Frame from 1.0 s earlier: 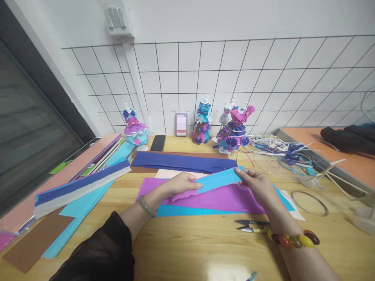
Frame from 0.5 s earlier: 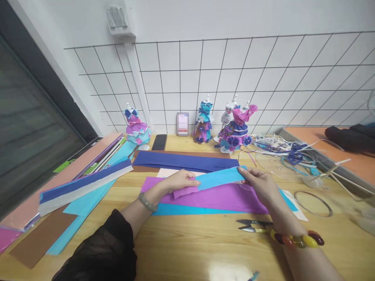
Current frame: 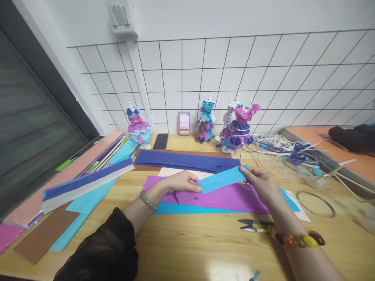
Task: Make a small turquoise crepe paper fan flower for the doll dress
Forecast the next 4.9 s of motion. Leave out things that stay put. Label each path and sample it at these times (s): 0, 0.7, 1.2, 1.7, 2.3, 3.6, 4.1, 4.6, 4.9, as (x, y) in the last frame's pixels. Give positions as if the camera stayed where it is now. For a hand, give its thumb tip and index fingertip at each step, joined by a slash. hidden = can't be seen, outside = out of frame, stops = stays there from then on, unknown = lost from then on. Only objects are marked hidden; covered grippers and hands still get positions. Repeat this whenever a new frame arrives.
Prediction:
short turquoise crepe paper strip: (223, 179) (220, 192) (201, 171) (199, 169) (197, 168) (200, 171) stops
short purple crepe paper strip: (195, 194) (202, 214) (200, 193) (200, 191) (198, 189) (199, 193) stops
yellow and black thread snips: (258, 226) (258, 226) (258, 226) (245, 214) (231, 202) (209, 188) (208, 189) (205, 189) (204, 189)
left hand: (202, 191)/(202, 192) (216, 207)/(216, 211) (208, 178)/(207, 180) (205, 176)/(205, 176) (203, 174)/(203, 175) (205, 178)/(206, 180) stops
right hand: (241, 170)/(240, 175) (233, 172)/(230, 176) (225, 179)/(220, 178) unknown

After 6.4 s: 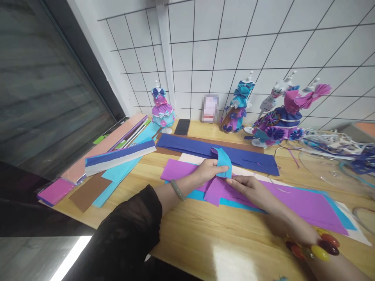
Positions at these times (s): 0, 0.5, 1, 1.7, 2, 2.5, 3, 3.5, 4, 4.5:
short turquoise crepe paper strip: (224, 160) (223, 161) (224, 160) (252, 182) (251, 176) (246, 163) (236, 161) (228, 161) (224, 161) (225, 162)
short purple crepe paper strip: (217, 183) (215, 153) (215, 152) (253, 200) hidden hidden hidden hidden (217, 163) hidden
yellow and black thread snips: (227, 180) (228, 184) (226, 209) (232, 208) stops
left hand: (232, 169)/(230, 171) (231, 167)/(231, 169) (230, 165)/(231, 168) (253, 201)/(250, 205) (245, 191)/(241, 193) (229, 161)/(222, 164) (218, 151)/(215, 152) (225, 157)/(224, 160) (222, 155)/(218, 158) (227, 161)/(226, 161)
right hand: (228, 181)/(237, 192) (229, 187)/(233, 198) (229, 212)/(221, 212) (261, 171)/(256, 174) (271, 167)/(268, 168) (275, 166)/(276, 168) (259, 174)/(261, 175) (247, 175)/(247, 176) (241, 178)/(243, 179) (241, 178)/(241, 182)

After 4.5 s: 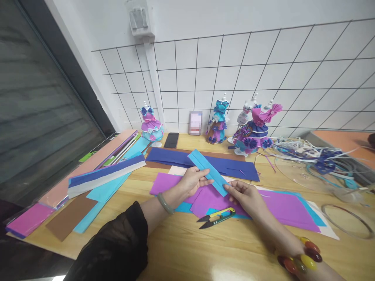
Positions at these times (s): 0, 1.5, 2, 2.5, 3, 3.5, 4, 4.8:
short turquoise crepe paper strip: (209, 172) (196, 162) (199, 163) (201, 164) (204, 167) (204, 167) (205, 167) (206, 170)
short purple crepe paper strip: hidden (193, 169) (197, 171) (198, 173) (201, 175) (200, 176) (201, 176) (203, 179)
yellow and black thread snips: (217, 217) (207, 217) (235, 191) (231, 191) stops
left hand: (211, 171)/(210, 171) (200, 160)/(196, 162) (202, 161)/(200, 162) (205, 163)/(204, 164) (207, 165)/(207, 166) (207, 165)/(207, 167) (208, 166)/(208, 167) (211, 168)/(210, 170)
right hand: (224, 186)/(226, 190) (212, 218)/(208, 223) (230, 183)/(228, 191) (228, 186)/(231, 198) (226, 185)/(230, 197) (225, 185)/(226, 192) (226, 185)/(220, 182) (226, 184)/(220, 179)

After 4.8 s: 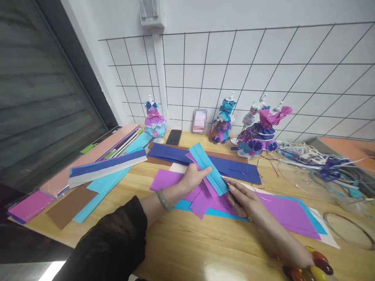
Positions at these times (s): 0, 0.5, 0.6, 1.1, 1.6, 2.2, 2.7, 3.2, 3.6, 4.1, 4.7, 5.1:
short turquoise crepe paper strip: (209, 169) (209, 170) (209, 170) (205, 166) (210, 169) (211, 172) (212, 175) (212, 175) (212, 175) (212, 176) (214, 178) (215, 178)
short purple crepe paper strip: (204, 178) (205, 178) (205, 178) (202, 175) (206, 178) (207, 182) (208, 184) stops
yellow and black thread snips: (231, 193) (231, 193) (231, 193) (233, 194) (233, 193) (231, 193) (230, 192) (227, 188) (227, 187) stops
left hand: (214, 168)/(212, 169) (214, 168)/(212, 170) (214, 168)/(212, 169) (211, 165)/(209, 166) (214, 168)/(213, 169) (218, 174)/(213, 170) (220, 177)/(216, 172) (219, 177)/(216, 172) (219, 177)/(215, 173) (221, 180)/(217, 175) (223, 180)/(218, 176) (219, 173)/(216, 173)
right hand: (228, 185)/(222, 179) (229, 185)/(222, 179) (229, 184)/(222, 179) (231, 186)/(230, 199) (231, 185)/(235, 200) (229, 186)/(233, 200) (227, 186)/(230, 196) (228, 185)/(232, 196) (226, 185)/(230, 195) stops

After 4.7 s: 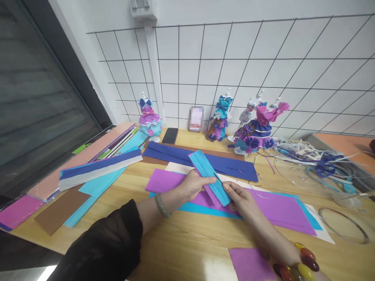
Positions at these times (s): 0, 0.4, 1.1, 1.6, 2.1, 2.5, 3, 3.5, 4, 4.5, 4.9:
short turquoise crepe paper strip: (211, 178) (211, 178) (213, 182) (212, 181) (213, 182) (215, 186) (215, 186) (216, 187) (218, 193) stops
short purple crepe paper strip: (206, 187) (205, 184) (207, 187) (206, 187) (207, 188) (209, 191) (209, 191) (209, 191) (212, 196) stops
left hand: (220, 180)/(214, 175) (215, 173)/(212, 172) (218, 176)/(215, 175) (217, 175)/(213, 175) (215, 173)/(212, 174) (216, 176)/(215, 175) (216, 176)/(215, 177) (215, 175)/(212, 176) (217, 178)/(217, 177) (218, 179)/(218, 178) (216, 175)/(216, 176)
right hand: (222, 185)/(224, 192) (223, 184)/(225, 193) (222, 184)/(220, 190) (221, 184)/(220, 191) (221, 184)/(219, 191) (221, 184)/(218, 190) (221, 184)/(218, 190) (220, 184)/(218, 190) (221, 183)/(216, 186) stops

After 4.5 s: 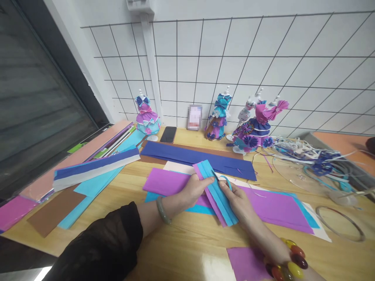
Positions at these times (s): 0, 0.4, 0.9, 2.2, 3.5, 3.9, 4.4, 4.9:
short turquoise crepe paper strip: (217, 193) (217, 194) (219, 195) (223, 202) (222, 202) (223, 195) (225, 191) (230, 184)
short purple crepe paper strip: (210, 196) (210, 196) (211, 198) (214, 204) (215, 205) (219, 201) (218, 193) (218, 186)
yellow and black thread snips: (217, 180) (217, 179) (217, 179) (218, 180) (227, 178) (236, 185) (229, 178) hidden
thin turquoise paper sliver: (226, 180) (226, 179) (226, 181) (229, 183) (239, 178) (234, 165) stops
left hand: (216, 178)/(216, 177) (214, 175)/(214, 175) (216, 177)/(215, 177) (221, 182)/(224, 180) (221, 184)/(225, 178) (216, 177)/(217, 177) (217, 177)/(219, 177) (210, 171)/(211, 174)
right hand: (219, 182)/(216, 187) (220, 183)/(215, 186) (219, 182)/(215, 187) (220, 181)/(217, 187) (227, 178)/(223, 181) (238, 182)/(236, 185) (225, 185)/(225, 187) (234, 179)/(233, 181)

